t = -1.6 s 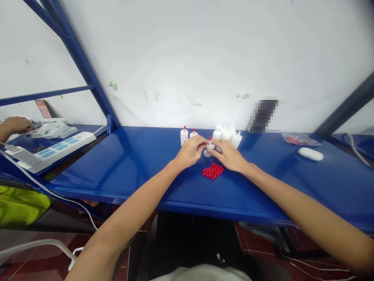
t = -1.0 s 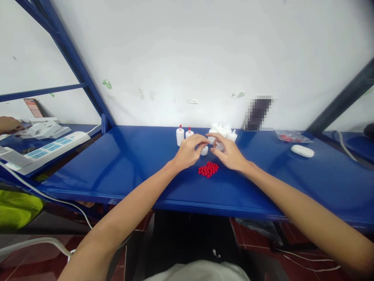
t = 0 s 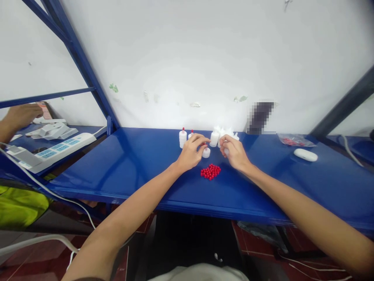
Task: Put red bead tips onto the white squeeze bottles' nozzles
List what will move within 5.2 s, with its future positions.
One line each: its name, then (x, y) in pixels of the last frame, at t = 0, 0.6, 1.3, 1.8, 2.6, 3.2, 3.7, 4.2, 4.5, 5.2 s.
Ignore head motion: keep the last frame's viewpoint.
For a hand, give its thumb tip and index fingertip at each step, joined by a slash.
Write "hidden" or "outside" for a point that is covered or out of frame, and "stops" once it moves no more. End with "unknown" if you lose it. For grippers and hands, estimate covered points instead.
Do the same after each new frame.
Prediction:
left hand: (205, 144)/(211, 142) (203, 141)/(207, 141) (201, 138)/(204, 136) (203, 141)/(206, 141) (217, 151)/(220, 149) (207, 152)/(211, 154) (210, 150)/(196, 162) (202, 149)/(194, 158) (203, 152)/(200, 160) (198, 139)/(195, 151)
right hand: (223, 145)/(220, 146) (214, 142)/(216, 136) (204, 149)/(204, 141) (211, 144)/(209, 138) (217, 145)/(207, 137) (223, 144)/(221, 137) (218, 138)/(217, 137) (214, 143)/(212, 137) (211, 144)/(207, 140) (219, 136)/(215, 129)

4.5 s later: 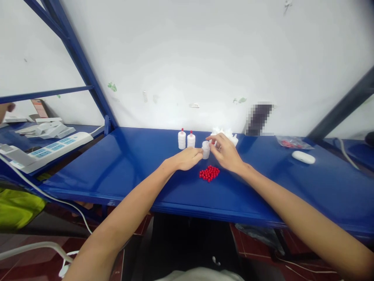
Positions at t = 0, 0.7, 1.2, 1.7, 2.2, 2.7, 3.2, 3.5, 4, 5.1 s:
white squeeze bottle: hidden (221, 141) (215, 146) (224, 147) (225, 150) (226, 159) (221, 163) (217, 152) (213, 138) hidden
left hand: (202, 154)/(200, 161) (198, 140)/(195, 152) (203, 142)/(200, 158) (211, 150)/(212, 152) (215, 153)/(215, 156) (220, 154)/(218, 162) (221, 153)/(211, 163) (212, 145)/(213, 151) (180, 132)/(179, 127) (190, 146)/(185, 130)
right hand: (211, 145)/(206, 142) (219, 137)/(215, 130) (213, 138)/(217, 136) (221, 133)/(226, 133) (220, 140)/(220, 141) (227, 150)/(221, 156) (220, 156)/(212, 154) (217, 144)/(213, 144) (209, 137)/(214, 132) (205, 147)/(206, 141)

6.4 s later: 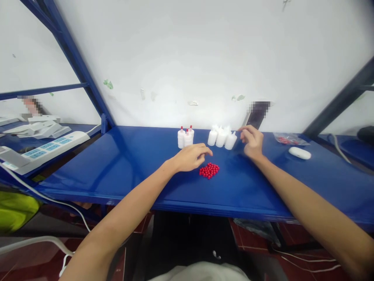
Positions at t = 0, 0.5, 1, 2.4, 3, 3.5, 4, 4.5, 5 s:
white squeeze bottle: (231, 141) (228, 142) (220, 147) (219, 147) (218, 148) (218, 149) (219, 149) (218, 149) (219, 153)
left hand: (203, 155)/(212, 157) (212, 163)/(217, 162) (216, 164)/(215, 164) (214, 161)/(212, 162) (210, 155)/(211, 157) (209, 155)/(210, 159) (212, 158)/(211, 160) (209, 157)/(211, 159) (206, 163)/(211, 162)
right hand: (244, 132)/(238, 132) (231, 136)/(232, 137) (220, 142)/(222, 140) (216, 143)/(214, 143) (217, 142)/(214, 143) (216, 142)/(214, 143) (217, 142)/(213, 143) (215, 145)/(213, 144) (215, 158)/(212, 159)

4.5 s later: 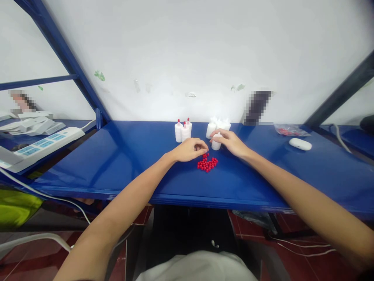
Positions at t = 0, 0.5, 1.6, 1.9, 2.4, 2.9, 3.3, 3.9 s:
white squeeze bottle: (216, 142) (217, 147) (215, 148) (215, 142) (215, 144) (216, 143) (201, 140) hidden
left hand: (207, 151)/(209, 152) (205, 157)/(209, 156) (208, 149)/(207, 148) (205, 145)/(205, 144) (210, 140)/(209, 139) (210, 145)/(213, 142) (199, 139)/(200, 136) (200, 152)/(206, 151)
right hand: (213, 138)/(211, 138) (213, 151)/(210, 153) (208, 153)/(207, 152) (210, 144)/(206, 144) (208, 146)/(208, 147) (207, 140)/(211, 147) (212, 136)/(212, 143) (215, 135)/(219, 148)

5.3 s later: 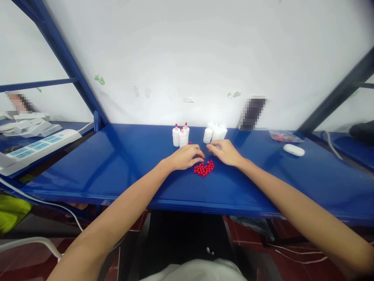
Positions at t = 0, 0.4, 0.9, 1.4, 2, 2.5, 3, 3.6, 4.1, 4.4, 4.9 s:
white squeeze bottle: hidden hidden hidden hidden hidden (217, 138) (216, 142) (214, 154) (203, 139) (198, 131) (192, 136)
left hand: (204, 160)/(206, 160) (203, 159)/(205, 160) (209, 148)/(213, 144) (211, 150)/(215, 145) (192, 139)/(196, 139) (190, 137)/(194, 136) (195, 138)/(201, 134) (210, 148)/(211, 145) (207, 149)/(211, 145) (194, 131)/(193, 132) (189, 133)/(195, 131)
right hand: (207, 145)/(210, 153) (210, 148)/(214, 157) (209, 145)/(205, 154) (209, 147)/(206, 152) (208, 143)/(213, 143) (217, 140)/(212, 135) (212, 144)/(210, 145) (208, 145)/(211, 158) (207, 146)/(211, 156) (212, 139)/(209, 144) (210, 145)/(215, 152)

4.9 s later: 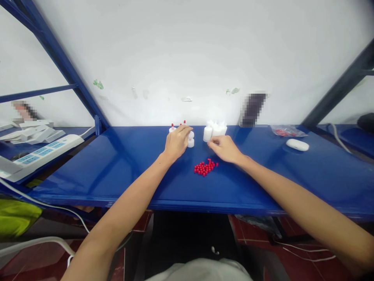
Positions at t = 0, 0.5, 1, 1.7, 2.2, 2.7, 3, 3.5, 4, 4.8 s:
left hand: (188, 133)/(193, 130) (193, 138)/(198, 134) (209, 157)/(212, 157) (203, 146)/(204, 146) (209, 148)/(212, 146) (210, 154)/(215, 150) (206, 143)/(206, 142) (190, 129)/(189, 129) (199, 140)/(202, 137) (208, 144)/(205, 142)
right hand: (209, 144)/(215, 150) (209, 147)/(213, 153) (218, 167)/(217, 164) (209, 144)/(208, 148) (204, 148)/(210, 152) (213, 150)/(209, 147) (209, 144)/(207, 138) (214, 137)/(211, 137) (211, 151)/(207, 149) (209, 136)/(205, 144)

